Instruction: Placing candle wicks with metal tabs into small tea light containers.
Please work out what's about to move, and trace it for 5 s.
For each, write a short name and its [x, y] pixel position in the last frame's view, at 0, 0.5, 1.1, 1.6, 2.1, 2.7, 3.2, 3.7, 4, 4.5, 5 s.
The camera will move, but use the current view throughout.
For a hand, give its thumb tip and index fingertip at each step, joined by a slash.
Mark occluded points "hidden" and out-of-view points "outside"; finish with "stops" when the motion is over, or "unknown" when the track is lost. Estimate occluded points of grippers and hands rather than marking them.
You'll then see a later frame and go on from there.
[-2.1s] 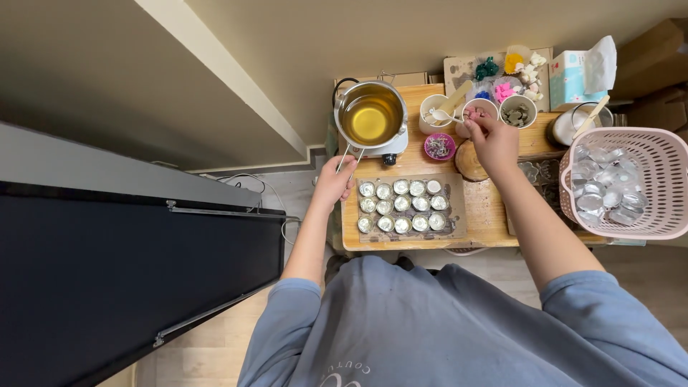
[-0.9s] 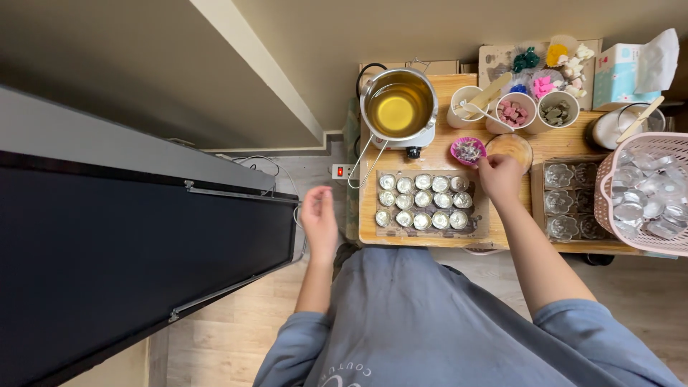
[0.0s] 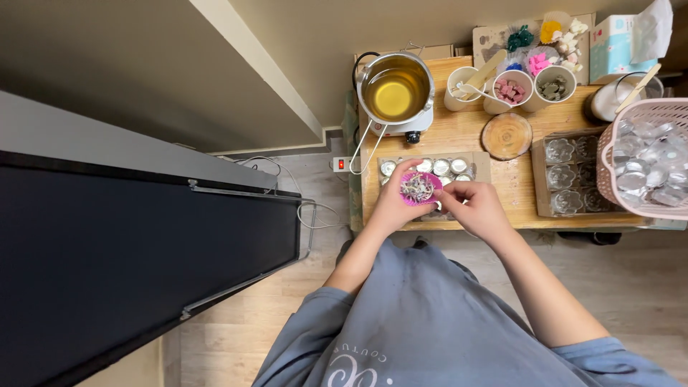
pink silicone cup of wicks: [419, 188] [396, 190] [387, 193] [384, 196] [383, 191] [358, 207] stops
candle wick with metal tab: hidden hidden hidden hidden [393, 192] [417, 170] stops
left hand: [437, 206]/[421, 162] [412, 208]/[399, 171] [387, 194]/[391, 177] [378, 194]/[385, 178] [375, 187]/[381, 176] [349, 205]/[355, 195] stops
right hand: [437, 195]/[438, 199] [400, 194]/[405, 184] [393, 201]/[392, 190] [392, 202]/[391, 194] [403, 195]/[405, 190] [424, 168]/[425, 168] [420, 172]/[423, 172] stops

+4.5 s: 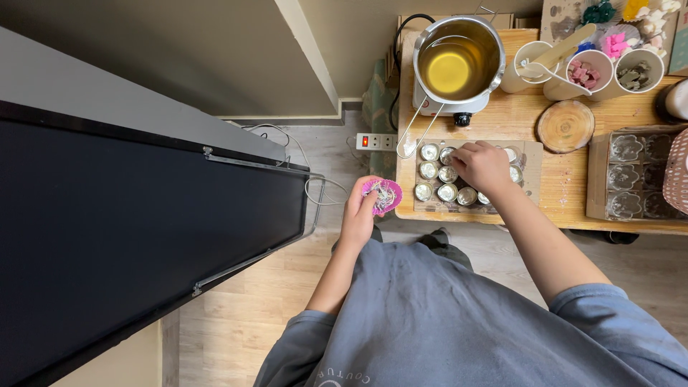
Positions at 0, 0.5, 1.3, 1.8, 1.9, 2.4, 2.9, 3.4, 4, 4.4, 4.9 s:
pink silicone cup of wicks: [383, 196] [384, 195] [424, 192] [430, 200] [431, 198] [430, 195] [431, 192] [429, 192] [435, 195] stops
left hand: [375, 190]/[381, 181] [376, 189]/[382, 181] [419, 185]/[424, 173] [427, 191]/[431, 178] [425, 190]/[431, 179] [425, 185]/[432, 178] [425, 184]/[431, 176] [438, 200]/[434, 177] [437, 198]/[441, 180] stops
right hand: [454, 159]/[457, 158] [452, 157]/[456, 157] [443, 196]/[444, 189] [444, 198]/[437, 187] [443, 198]/[437, 188] [444, 197]/[445, 190] [448, 198]/[451, 190] [450, 199]/[445, 190] [456, 196]/[447, 189] stops

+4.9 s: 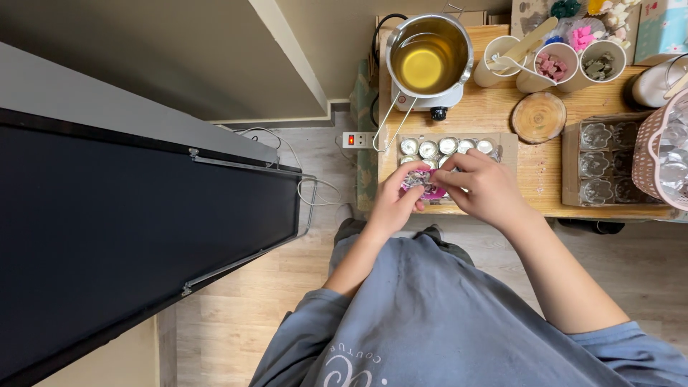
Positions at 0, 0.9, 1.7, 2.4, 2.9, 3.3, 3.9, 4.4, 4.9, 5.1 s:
pink silicone cup of wicks: [424, 184] [412, 179] [409, 184] [422, 199] [421, 202] [420, 200] [406, 195] [400, 195] stops
candle wick with metal tab: hidden [431, 184] [464, 148] [431, 175] [434, 178] [432, 174] [453, 144] stops
left hand: [423, 187]/[428, 169] [412, 177]/[414, 164] [405, 180]/[410, 167] [426, 181]/[427, 178] [428, 188]/[426, 186] [426, 186]/[423, 184] [405, 181]/[410, 174] [410, 197]/[400, 172] stops
right hand: [446, 187]/[434, 179] [449, 189]/[436, 182] [469, 151]/[469, 148] [440, 178]/[436, 174] [445, 184]/[444, 177] [442, 179]/[437, 173] [460, 148]/[459, 141] [459, 145]/[459, 141] stops

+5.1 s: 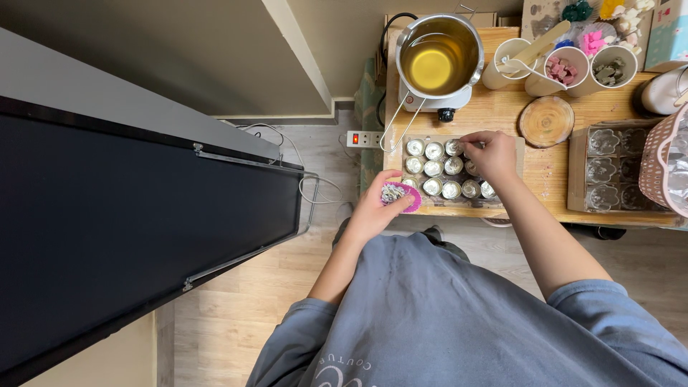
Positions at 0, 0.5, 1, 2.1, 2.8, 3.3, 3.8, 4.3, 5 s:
pink silicone cup of wicks: [401, 197] [400, 195] [400, 195] [400, 195] [401, 195] [403, 196] [404, 192] [413, 184] [418, 184]
left hand: [412, 198]/[400, 174] [412, 197]/[400, 173] [411, 197]/[399, 173] [410, 197]/[400, 174] [410, 196]/[400, 174] [402, 185]/[402, 174] [406, 186]/[403, 169] [422, 199]/[410, 156] [430, 200]/[416, 155]
right hand: [464, 144]/[464, 139] [463, 144]/[465, 138] [466, 141]/[467, 136] [461, 143]/[463, 139] [460, 143]/[463, 139] [462, 139]/[466, 137] [472, 128]/[472, 124] [433, 186]/[434, 173] [439, 181]/[439, 173]

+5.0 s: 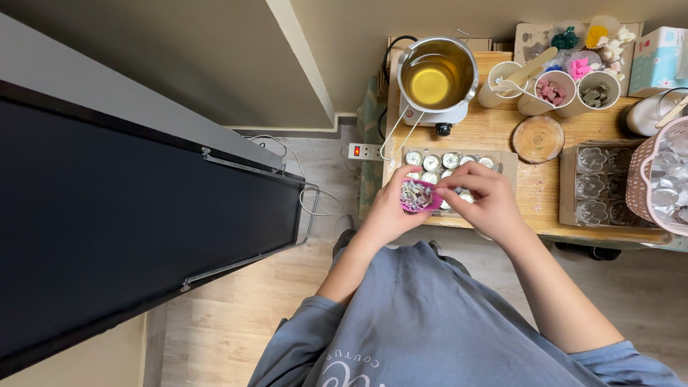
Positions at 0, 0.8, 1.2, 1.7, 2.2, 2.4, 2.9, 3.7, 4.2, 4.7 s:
pink silicone cup of wicks: [420, 196] [408, 203] [403, 205] [404, 204] [405, 202] [415, 200] [425, 196] [426, 197] stops
candle wick with metal tab: [433, 188] [476, 166] [474, 166] stops
left hand: [431, 211]/[418, 168] [420, 219]/[406, 177] [414, 220]/[400, 178] [414, 220]/[401, 178] [416, 219]/[401, 177] [432, 220]/[411, 168] [443, 210]/[422, 159] [445, 216]/[428, 162] [442, 215]/[433, 172] [444, 216]/[435, 171]
right hand: [441, 193]/[440, 186] [478, 167]/[482, 162] [475, 167]/[478, 162] [475, 166]/[479, 163] [482, 157]/[486, 152] [475, 161]/[480, 152] [445, 198]/[444, 184] [445, 202]/[444, 192] [445, 194]/[451, 186] [448, 192]/[452, 178]

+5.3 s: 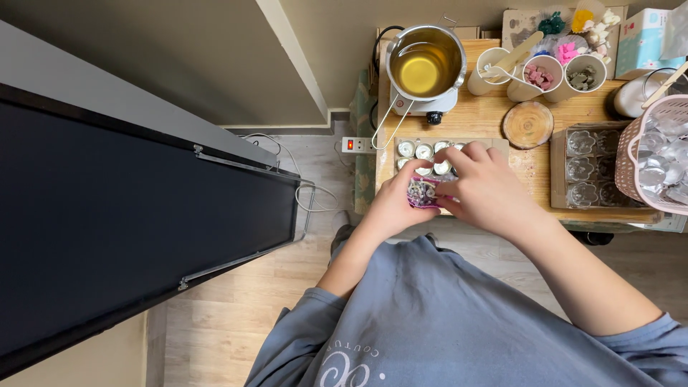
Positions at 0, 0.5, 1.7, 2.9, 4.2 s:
pink silicone cup of wicks: [424, 192] [429, 191] [411, 205] [408, 203] [411, 188]
candle wick with metal tab: hidden [444, 184] [479, 158] [476, 158] hidden
left hand: [440, 211]/[428, 165] [440, 211]/[430, 166] [424, 222]/[412, 179] [421, 221]/[408, 177] [430, 203]/[407, 146]
right hand: [446, 206]/[439, 195] [458, 184]/[453, 175] [483, 158]/[487, 154] [481, 160]/[483, 157] [434, 186]/[429, 177]

